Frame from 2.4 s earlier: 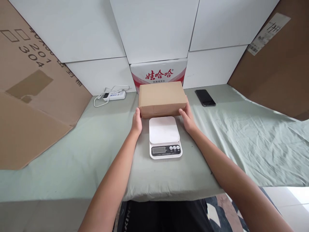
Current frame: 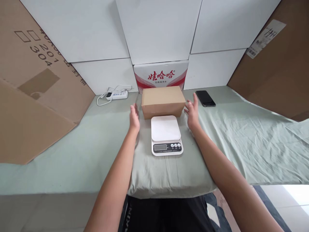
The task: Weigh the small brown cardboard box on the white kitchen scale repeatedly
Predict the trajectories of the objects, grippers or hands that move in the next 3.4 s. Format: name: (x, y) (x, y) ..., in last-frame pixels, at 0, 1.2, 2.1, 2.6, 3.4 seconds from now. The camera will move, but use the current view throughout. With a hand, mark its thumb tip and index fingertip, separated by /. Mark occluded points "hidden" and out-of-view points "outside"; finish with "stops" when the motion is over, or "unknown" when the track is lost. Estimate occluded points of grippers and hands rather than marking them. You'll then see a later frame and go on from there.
small brown cardboard box: (163, 102) (163, 102) (167, 117) stops
left hand: (129, 104)/(138, 102) (137, 107)/(146, 105) (137, 138)/(145, 124) (120, 136)/(125, 119) (128, 137)/(135, 121)

